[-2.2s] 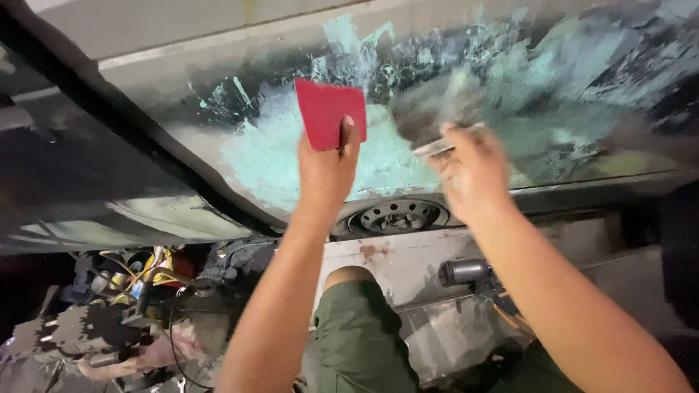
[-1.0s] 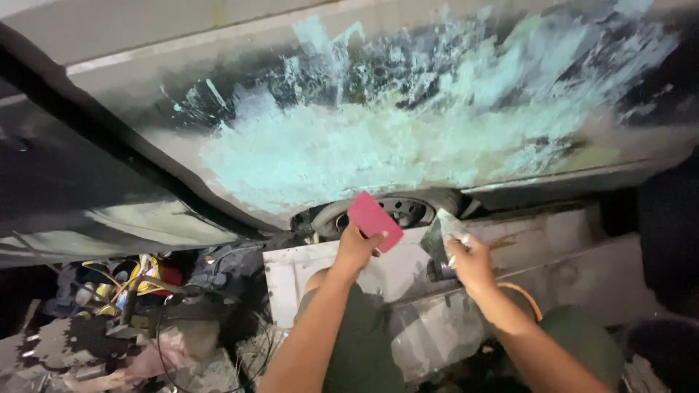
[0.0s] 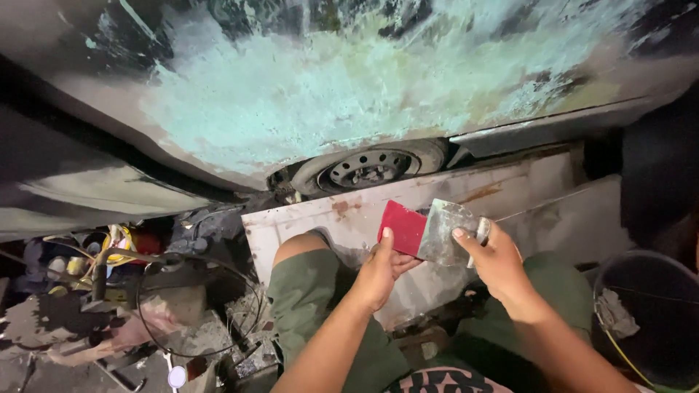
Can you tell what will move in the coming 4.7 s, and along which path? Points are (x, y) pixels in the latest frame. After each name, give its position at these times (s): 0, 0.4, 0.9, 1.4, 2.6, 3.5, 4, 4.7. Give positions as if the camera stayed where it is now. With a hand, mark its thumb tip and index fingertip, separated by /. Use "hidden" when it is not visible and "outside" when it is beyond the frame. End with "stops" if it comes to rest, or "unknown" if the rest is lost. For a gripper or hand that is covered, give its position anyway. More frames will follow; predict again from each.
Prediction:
red plastic spreader: (403, 229) (408, 233) (406, 233) (424, 267) (412, 235) (420, 247) (425, 252) (434, 259)
metal putty scraper: (451, 234) (442, 239) (440, 239) (432, 245) (447, 238) (462, 216) (458, 229) (458, 203)
left hand: (387, 228)/(406, 237) (403, 229)/(410, 240) (407, 232)/(409, 243) (398, 234)/(409, 245) (411, 251)/(419, 267) (427, 258)/(423, 242) (422, 250)/(422, 263) (429, 262)/(426, 294)
right hand: (456, 230)/(467, 239) (452, 236)/(459, 247) (448, 241)/(451, 247) (435, 235)/(454, 226) (459, 239)/(463, 244) (462, 214)/(471, 219) (461, 222)/(465, 223) (469, 201)/(470, 201)

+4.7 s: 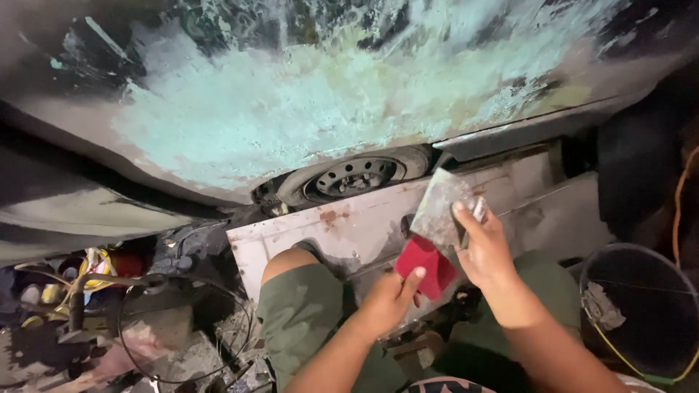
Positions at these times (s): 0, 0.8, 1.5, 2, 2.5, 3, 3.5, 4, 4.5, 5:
red plastic spreader: (425, 266) (400, 230) (387, 235) (398, 246) (397, 253) (388, 251) (401, 252) (413, 249) (420, 283) (412, 273)
metal putty scraper: (446, 210) (445, 248) (472, 242) (453, 242) (440, 253) (436, 245) (447, 252) (470, 238) (445, 251) (443, 248)
left hand: (420, 270)/(419, 302) (394, 257)/(397, 225) (380, 238)/(383, 229) (390, 244)/(396, 236) (403, 255)/(407, 255) (372, 245)/(394, 261) (393, 247)/(415, 259) (409, 256)/(414, 258) (428, 295)/(410, 303) (413, 294)/(399, 296)
right hand: (457, 207)/(457, 207) (457, 247)/(464, 250) (476, 239)/(482, 234) (461, 239)/(464, 247) (447, 241)/(451, 250) (440, 248)/(450, 251) (450, 249)/(456, 244) (463, 232)/(481, 242) (450, 238)/(455, 238) (446, 236)/(460, 221)

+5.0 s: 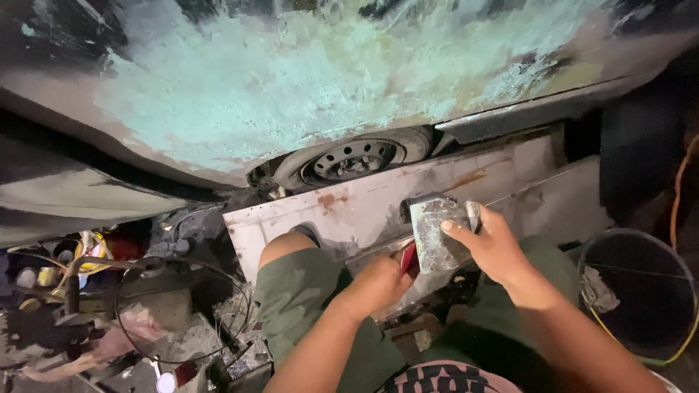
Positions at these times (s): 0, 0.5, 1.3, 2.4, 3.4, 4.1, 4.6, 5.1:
red plastic spreader: (410, 259) (412, 234) (414, 243) (417, 242) (419, 233) (415, 249) (411, 236) (420, 253)
metal putty scraper: (442, 234) (462, 233) (465, 229) (476, 242) (444, 276) (464, 242) (450, 236) (472, 235)
left hand: (411, 280)/(397, 282) (401, 252)/(408, 245) (402, 251)/(419, 226) (395, 246)/(418, 231) (394, 240)/(415, 222) (411, 255)/(405, 260) (405, 243)/(415, 238) (418, 264)/(419, 246)
right hand: (446, 222)/(460, 206) (460, 229)/(470, 228) (471, 227)/(476, 218) (477, 232)/(487, 227) (445, 275)/(459, 266) (471, 235)/(479, 226) (468, 252)/(463, 231) (480, 225)/(484, 221)

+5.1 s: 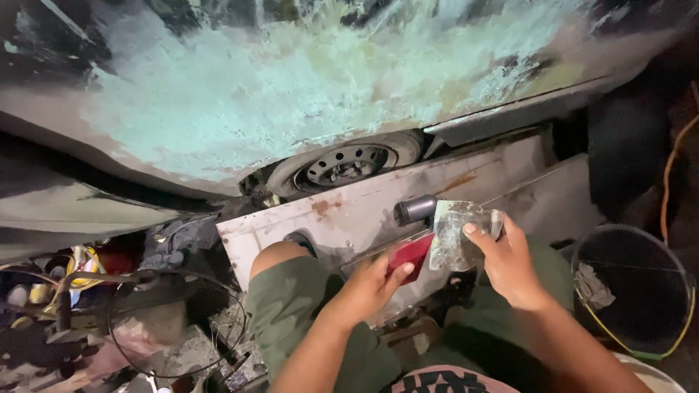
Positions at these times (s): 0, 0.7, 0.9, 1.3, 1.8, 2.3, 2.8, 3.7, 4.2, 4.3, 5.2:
red plastic spreader: (412, 255) (416, 253) (415, 261) (411, 253) (407, 252) (403, 251) (400, 247) (395, 247) (398, 247) (397, 248) (383, 238)
metal putty scraper: (463, 236) (462, 243) (464, 252) (470, 240) (465, 238) (467, 248) (435, 269) (436, 261) (435, 264) (434, 263) (476, 239)
left hand: (409, 266)/(410, 248) (394, 263)/(414, 246) (393, 266)/(416, 251) (390, 257)/(413, 247) (391, 258)/(415, 242) (384, 250)/(403, 235) (382, 242)/(393, 224) (384, 245)/(390, 224) (388, 242)/(394, 223) (388, 241)/(393, 224) (387, 234)/(382, 221)
right hand: (470, 225)/(474, 221) (464, 235)/(472, 228) (465, 241)/(469, 233) (471, 232)/(484, 233) (460, 236)/(482, 220) (468, 244)/(490, 220) (435, 261)/(448, 238) (437, 247)/(450, 231) (435, 252)/(448, 246) (434, 253)/(447, 247) (488, 236)/(493, 234)

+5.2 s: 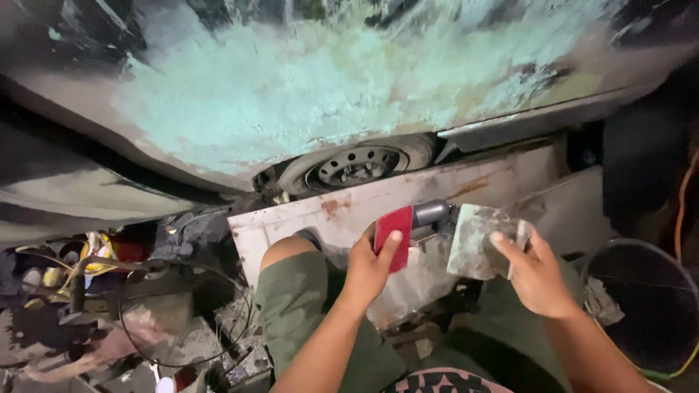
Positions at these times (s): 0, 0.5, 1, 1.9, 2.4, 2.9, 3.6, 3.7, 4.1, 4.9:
red plastic spreader: (393, 237) (399, 255) (388, 262) (423, 252) (407, 258) (273, 189) (162, 177) (219, 206) (242, 218) (247, 217)
metal putty scraper: (486, 242) (424, 254) (444, 262) (453, 238) (443, 240) (444, 250) (424, 250) (410, 240) (291, 167) (241, 148)
left hand: (397, 233)/(392, 220) (384, 235)/(399, 233) (363, 250)/(378, 236) (401, 271)/(414, 252) (391, 254)/(398, 263) (256, 196)/(260, 189) (157, 197)/(154, 198) (210, 217)/(203, 209) (233, 223)/(228, 223) (234, 222)/(233, 220)
right hand: (498, 239)/(503, 238) (451, 270)/(425, 258) (472, 289)/(445, 266) (461, 240)/(471, 254) (477, 263)/(446, 236) (451, 257)/(443, 244) (435, 258)/(436, 267) (425, 250)/(422, 248) (298, 170)/(314, 158) (260, 149)/(228, 142)

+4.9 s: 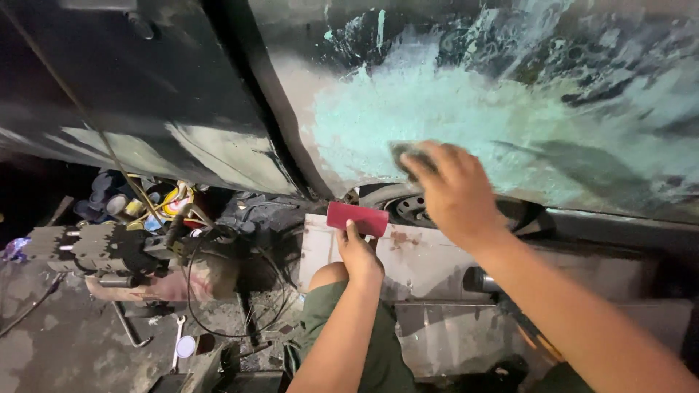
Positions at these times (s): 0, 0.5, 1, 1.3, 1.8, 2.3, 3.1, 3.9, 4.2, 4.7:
red plastic spreader: (357, 219) (358, 217) (387, 158) (390, 112) (396, 153) (370, 190) (398, 33) (447, 152) (394, 188) (422, 89)
metal putty scraper: (413, 162) (419, 197) (489, 329) (471, 330) (479, 332) (518, 229) outside (521, 157) (508, 194) (579, 95)
left hand: (348, 219)/(341, 218) (353, 220)/(344, 217) (383, 162)/(369, 159) (388, 133)/(395, 123) (393, 173)/(408, 146) (367, 190)/(364, 192) (392, 61)/(385, 43) (427, 165)/(441, 150) (386, 181)/(373, 185) (411, 91)/(396, 86)
right hand: (426, 168)/(408, 153) (419, 208)/(410, 202) (484, 322)/(483, 328) (477, 333)/(466, 324) (480, 327)/(474, 318) (539, 237)/(538, 235) outside (525, 169)/(521, 150) (515, 204)/(523, 199) (612, 77)/(653, 46)

